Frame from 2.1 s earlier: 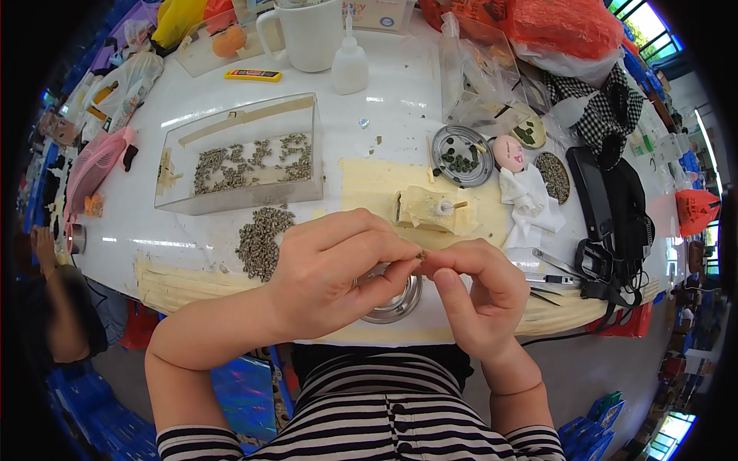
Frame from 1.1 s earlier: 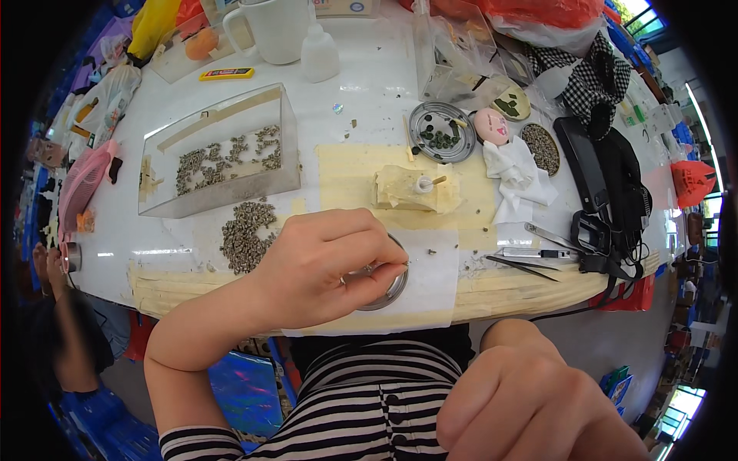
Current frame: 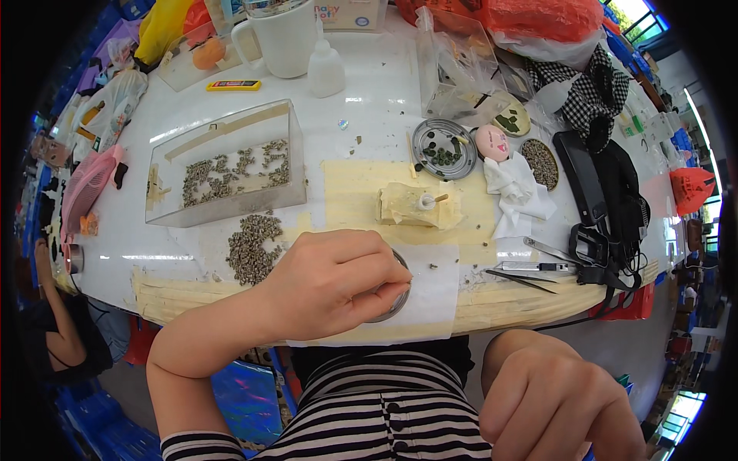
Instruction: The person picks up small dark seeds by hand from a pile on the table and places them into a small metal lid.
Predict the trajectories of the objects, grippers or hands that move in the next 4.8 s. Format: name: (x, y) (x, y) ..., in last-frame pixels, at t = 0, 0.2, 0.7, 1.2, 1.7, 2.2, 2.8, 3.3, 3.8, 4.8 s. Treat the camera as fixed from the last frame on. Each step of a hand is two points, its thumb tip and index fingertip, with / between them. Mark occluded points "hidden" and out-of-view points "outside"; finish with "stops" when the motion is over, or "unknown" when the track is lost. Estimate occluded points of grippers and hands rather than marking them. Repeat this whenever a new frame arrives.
small dark seed-like piece: (411, 281) (414, 278) (409, 265) (411, 273) (409, 273) (406, 279) (401, 274) stops
left hand: (393, 284)/(403, 276) (394, 279)/(405, 270) (388, 269)/(400, 255) (388, 275)/(405, 262) (383, 274)/(396, 265) (383, 275)/(396, 268) (374, 279)/(389, 269) (380, 281)/(392, 269) (377, 275)/(388, 266) (383, 270)/(380, 264)
right hand: outside (573, 460)/(550, 458) (414, 258)/(412, 249) (412, 269)/(417, 266) (406, 270)/(418, 262) (401, 280)/(407, 263) (397, 279)/(412, 270) (395, 276)/(413, 268) (401, 272)/(413, 261) (399, 278)/(410, 263)

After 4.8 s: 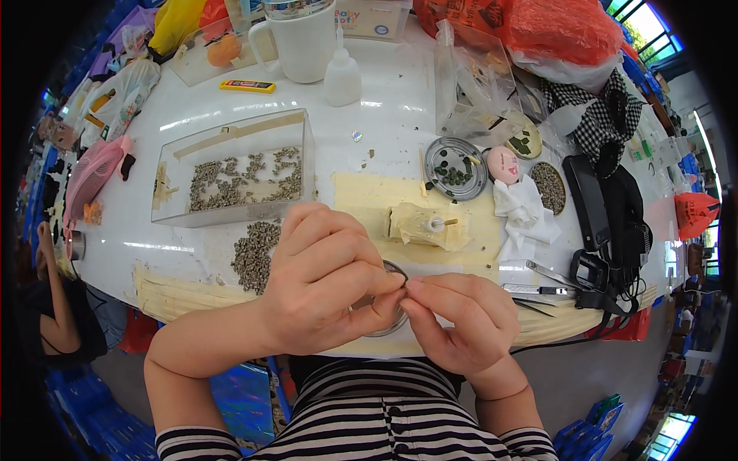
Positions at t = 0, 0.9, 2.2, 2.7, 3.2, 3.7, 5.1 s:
left hand: (387, 288)/(386, 284) (348, 298)/(357, 280) (336, 283)/(349, 272) (387, 292)/(411, 280) (388, 289)/(399, 275) (387, 289)/(401, 274) (389, 297)/(404, 276)
right hand: (402, 297)/(414, 284) (449, 296)/(456, 290) (439, 289)/(441, 282) (407, 292)/(406, 278) (409, 295)/(407, 281) unknown

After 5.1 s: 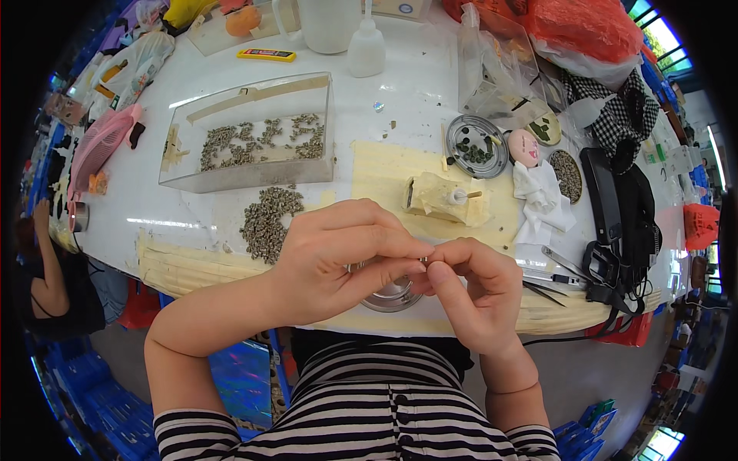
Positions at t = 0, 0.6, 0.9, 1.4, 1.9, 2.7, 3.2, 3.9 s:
left hand: (406, 269)/(424, 247) (404, 264)/(423, 252) (404, 268)/(420, 255) (407, 275)/(420, 254) (405, 269)/(416, 259) (400, 267)/(418, 245) (401, 269)/(419, 250) (400, 257)/(408, 245)
right hand: (426, 268)/(421, 262) (423, 261)/(435, 250) (426, 261)/(435, 252) (425, 260)/(431, 251) (426, 261)/(429, 247) (429, 258)/(436, 247) (429, 258)/(436, 249) (430, 260)/(425, 242)

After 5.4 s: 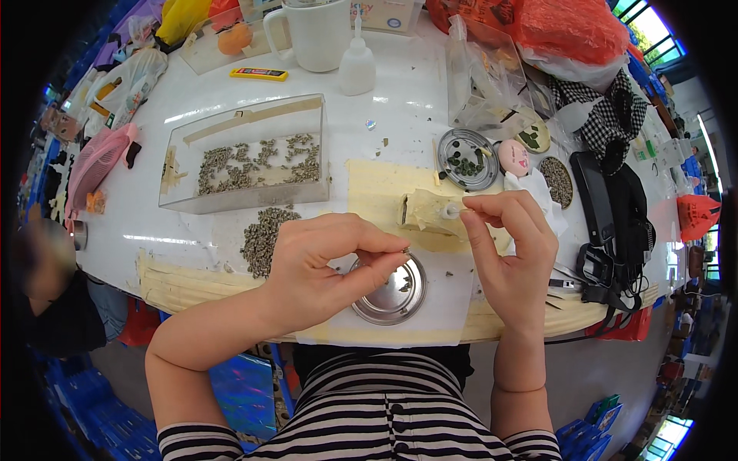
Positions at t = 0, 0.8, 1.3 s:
thin wooden applicator stick: (462, 209) (458, 259) (455, 260)
right hand: (466, 216)/(474, 206) (476, 260)/(471, 245) (463, 260)/(464, 246)

